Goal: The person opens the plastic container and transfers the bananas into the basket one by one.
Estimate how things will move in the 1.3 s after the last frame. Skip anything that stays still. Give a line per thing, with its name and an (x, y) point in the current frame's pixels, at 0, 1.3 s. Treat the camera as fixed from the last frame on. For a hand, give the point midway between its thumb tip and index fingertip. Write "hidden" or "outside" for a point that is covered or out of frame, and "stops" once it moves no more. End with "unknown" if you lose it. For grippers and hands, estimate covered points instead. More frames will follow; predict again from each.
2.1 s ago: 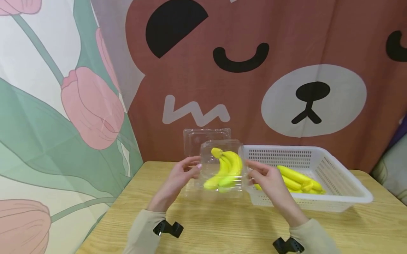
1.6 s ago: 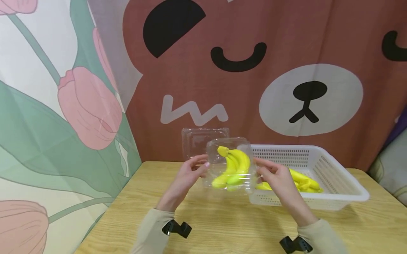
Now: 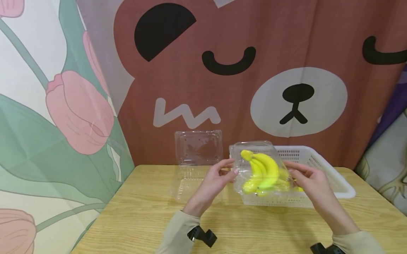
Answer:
clear plastic clamshell container: (262, 170) (277, 207)
yellow banana bunch: (263, 172) (274, 206)
left hand: (240, 166) (245, 197)
right hand: (289, 165) (308, 202)

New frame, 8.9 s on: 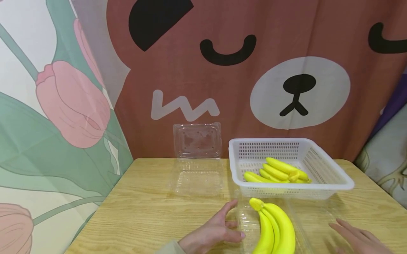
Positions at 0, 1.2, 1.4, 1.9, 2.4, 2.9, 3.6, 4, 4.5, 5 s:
yellow banana bunch: (275, 229) (273, 226) (273, 226) (269, 225) (267, 224) (267, 225) (271, 225) (273, 222) (270, 195) (272, 174)
right hand: (327, 234) (271, 246) (270, 248) (264, 250) (267, 251) (270, 251) (276, 248) (283, 245) (282, 214) (282, 188)

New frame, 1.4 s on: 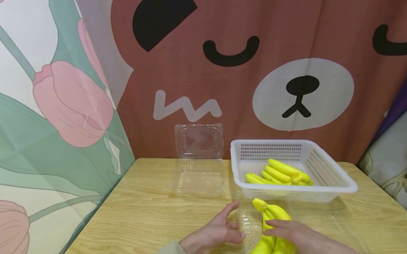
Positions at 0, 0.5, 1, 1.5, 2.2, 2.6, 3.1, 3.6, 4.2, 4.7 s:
yellow banana bunch: (275, 228) (271, 227) (269, 226) (269, 227) (273, 226) (275, 224) (273, 196) (275, 175) (273, 165) (266, 167)
right hand: (271, 250) (266, 252) (269, 253) (271, 253) (278, 250) (285, 247) (284, 216) (285, 190) (284, 172) (275, 173)

